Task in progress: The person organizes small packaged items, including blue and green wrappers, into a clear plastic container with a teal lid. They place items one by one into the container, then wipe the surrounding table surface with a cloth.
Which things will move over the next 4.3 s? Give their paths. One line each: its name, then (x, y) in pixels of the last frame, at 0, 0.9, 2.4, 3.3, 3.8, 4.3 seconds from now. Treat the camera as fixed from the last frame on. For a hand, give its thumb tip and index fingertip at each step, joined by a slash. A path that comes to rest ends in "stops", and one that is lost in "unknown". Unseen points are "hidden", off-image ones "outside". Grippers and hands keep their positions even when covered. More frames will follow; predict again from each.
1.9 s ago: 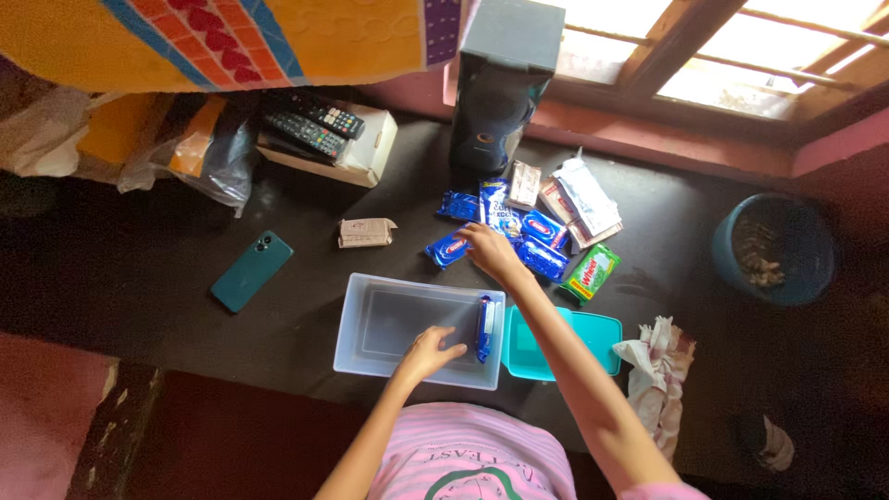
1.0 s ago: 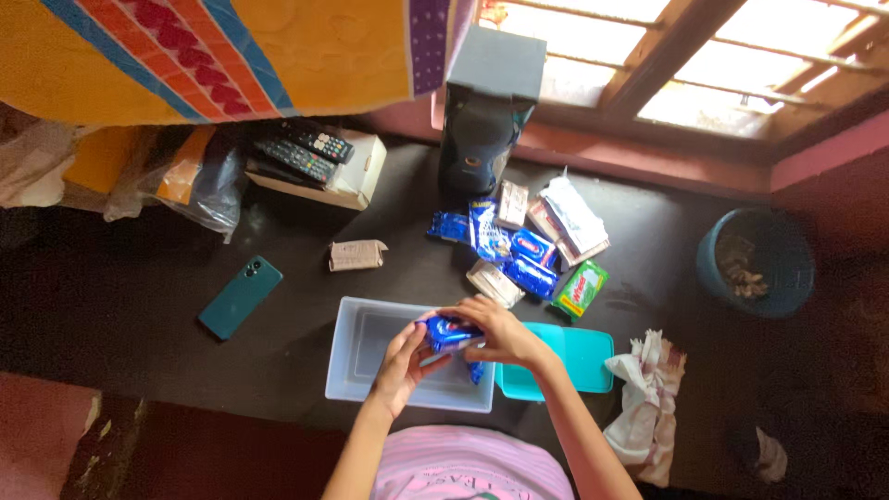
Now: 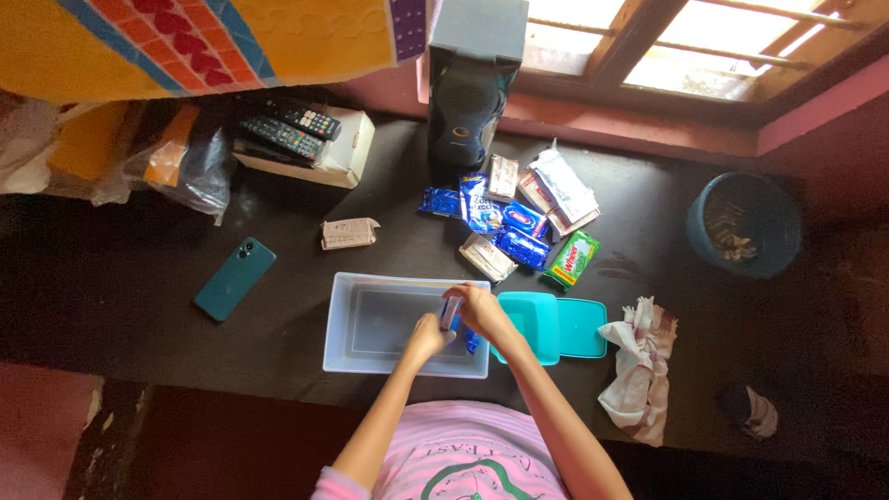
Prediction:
blue wrapped soap bar: (450, 314) (469, 308) stops
blue wrapped soap bar: (522, 247) (522, 247) (503, 280) (466, 305) (439, 310) (457, 306)
left hand: (454, 335)/(441, 331) (470, 331)/(458, 304) (502, 300)/(498, 278) (449, 305)/(443, 292) (446, 306)/(436, 293) (459, 310)/(444, 291)
right hand: (458, 307)/(445, 295) (528, 274)/(522, 268) (502, 307)/(511, 274) (467, 325)/(486, 317) (445, 355)/(447, 316) (472, 338)/(466, 325)

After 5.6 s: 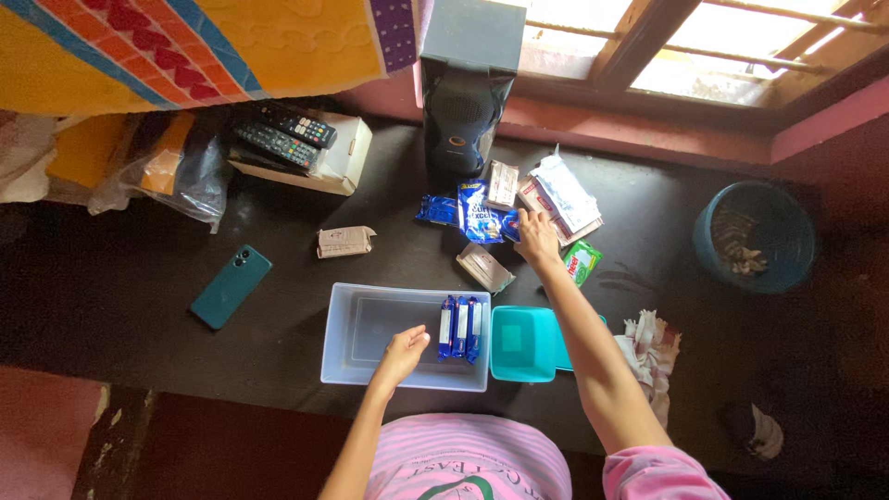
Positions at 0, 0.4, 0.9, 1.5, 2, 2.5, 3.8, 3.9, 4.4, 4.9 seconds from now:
blue wrapped soap bar: (514, 225) (548, 261) (487, 322) (421, 334) (428, 323) (434, 325) stops
blue wrapped soap bar: (438, 210) (438, 210) (438, 210) (438, 210) (438, 210) (438, 210) (427, 220) (429, 225) (431, 325) (405, 341)
left hand: (426, 337)/(423, 326) (413, 343)/(430, 304) (459, 343)/(447, 283) (421, 352)/(406, 350) (430, 344)/(415, 332) (440, 352)/(420, 340) (423, 341)/(416, 336) (421, 336)/(415, 333) (428, 340)/(422, 310) (401, 351)/(390, 340)
right hand: (520, 248)/(522, 211) (546, 266)/(550, 251) (493, 348)/(488, 308) (446, 317)/(455, 287) (445, 341)/(435, 325) (506, 314)/(494, 304) (445, 243)/(442, 209) (438, 248)/(437, 213) (449, 329)/(436, 310) (436, 331)/(435, 302)

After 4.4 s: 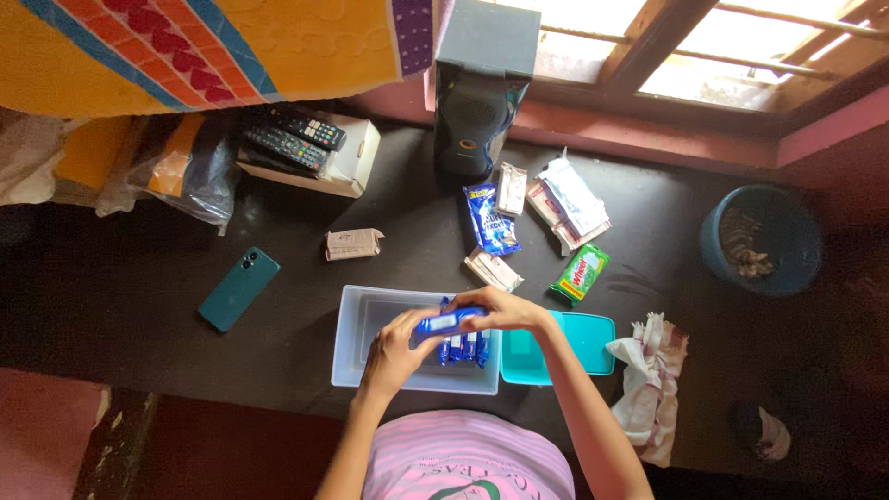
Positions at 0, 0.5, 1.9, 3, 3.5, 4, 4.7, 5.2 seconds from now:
blue wrapped soap bar: (447, 322) (422, 337) (427, 319) (433, 327) stops
green wrapped soap bar: (581, 272) (581, 272) (581, 272) (581, 272) (581, 269) (553, 297) (443, 355) (438, 375)
left hand: (442, 338)/(436, 308) (414, 349)/(403, 338) (434, 317)/(422, 302) (463, 332)/(461, 316) (449, 314)/(457, 303) (427, 320)/(424, 301) (428, 361)/(428, 343) (429, 382)/(430, 367)
right hand: (461, 328)/(447, 309) (449, 330)/(446, 301) (439, 373)/(427, 351) (582, 269)/(580, 263) (558, 272)/(610, 255) (571, 308)/(550, 291) (461, 366)/(453, 337) (468, 383)/(461, 368)

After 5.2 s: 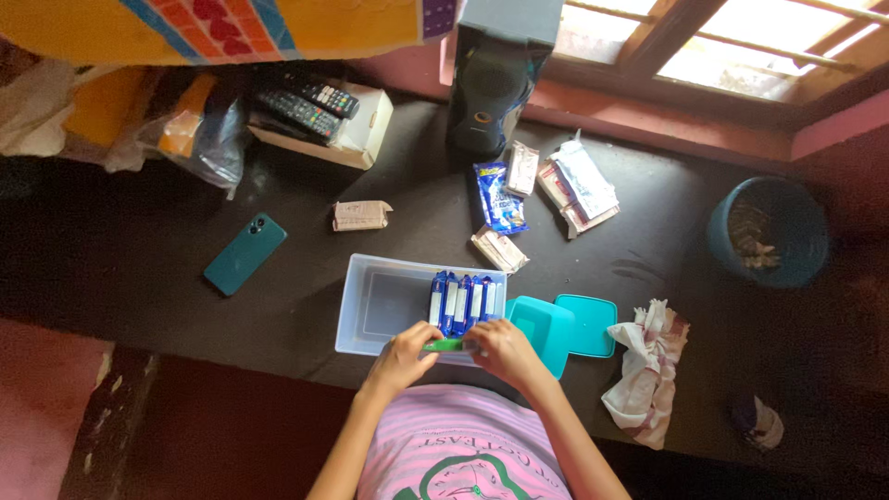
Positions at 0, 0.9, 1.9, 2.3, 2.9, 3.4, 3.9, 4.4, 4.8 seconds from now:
beige paper-wrapped bar: (499, 250) (499, 250) (499, 250) (497, 251) (545, 271) (551, 247) (529, 256) (536, 267) (536, 267)
small teal plastic tub: (539, 333) (539, 333) (539, 333) (539, 333) (539, 333) (539, 333) (539, 333) (539, 333) (567, 340)
left hand: (436, 353)/(438, 339) (427, 327)/(429, 312) (422, 305)/(417, 288) (394, 299)/(394, 290) (396, 289)/(401, 278) (456, 345)/(493, 331) (469, 329)/(489, 321) (460, 324)/(494, 309) (482, 322)/(498, 313)
right hand: (474, 356)/(468, 341) (476, 340)/(477, 344) (514, 250)/(525, 243) (501, 262)/(512, 254) (542, 288)/(525, 268) (551, 264)/(559, 245) (532, 282)/(538, 250) (567, 302)/(584, 297) (592, 338)/(604, 330)

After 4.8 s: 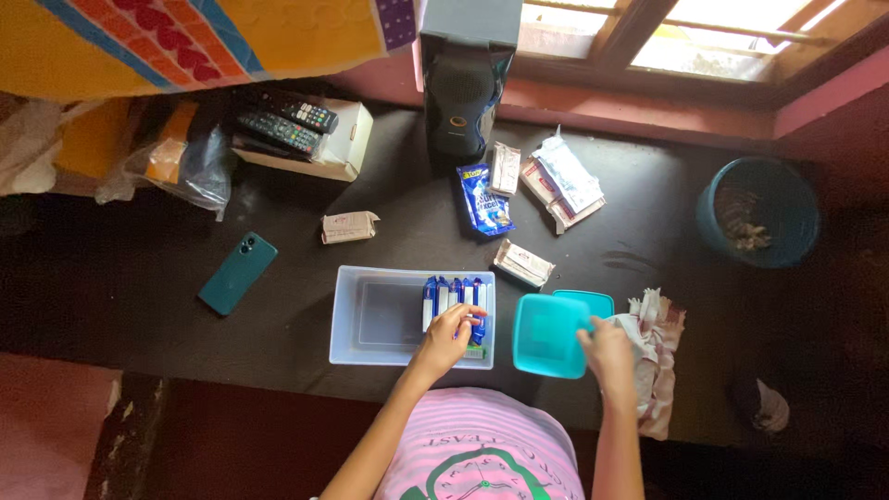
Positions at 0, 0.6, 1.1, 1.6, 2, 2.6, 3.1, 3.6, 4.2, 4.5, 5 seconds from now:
small teal plastic tub: (550, 335) (445, 318) (365, 317) (364, 310) (365, 308) (360, 314) stops
blue Surf Excel detergent sachet: (485, 201) (485, 201) (485, 201) (485, 201) (485, 201) (485, 201) (485, 201) (485, 201) (475, 196) (471, 200) (465, 214)
left hand: (466, 324)/(481, 314) (414, 313)/(408, 300) (335, 318)/(318, 306) (337, 321)/(333, 312) (340, 312)/(333, 311) (338, 320)/(330, 312) (376, 291)/(364, 274) (447, 296)/(443, 279) (420, 292)/(414, 277) (424, 294)/(420, 280) (420, 289)/(402, 260)
right hand: (580, 330)/(592, 321) (484, 312)/(490, 314) (400, 307)/(411, 319) (408, 307)/(408, 301) (409, 299)/(407, 287) (511, 288)/(517, 250) (537, 233)/(546, 223) (488, 226)/(500, 224) (506, 220)/(506, 219) (489, 219)/(503, 216) (493, 195)/(492, 189)

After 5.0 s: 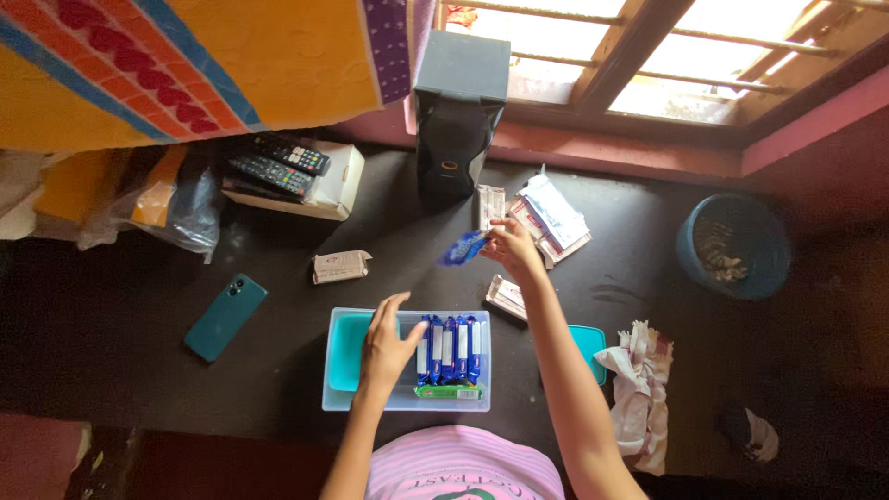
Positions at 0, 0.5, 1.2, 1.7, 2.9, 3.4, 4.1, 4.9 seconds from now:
blue Surf Excel detergent sachet: (465, 249) (455, 285) (468, 291) (479, 259) (477, 310) (477, 324) stops
left hand: (422, 324)/(404, 295) (435, 291)/(434, 280) (452, 280)/(451, 275) (463, 247)/(460, 246) (460, 303)/(462, 276) (443, 305)/(460, 299) (462, 298)/(466, 287) (457, 303)/(461, 289)
right hand: (492, 229)/(491, 223) (489, 276)/(483, 270) (484, 290)/(486, 279) (501, 235)/(498, 227) (505, 288)/(502, 279) (506, 306)/(498, 298) (497, 299)/(490, 280) (491, 311)/(486, 288)

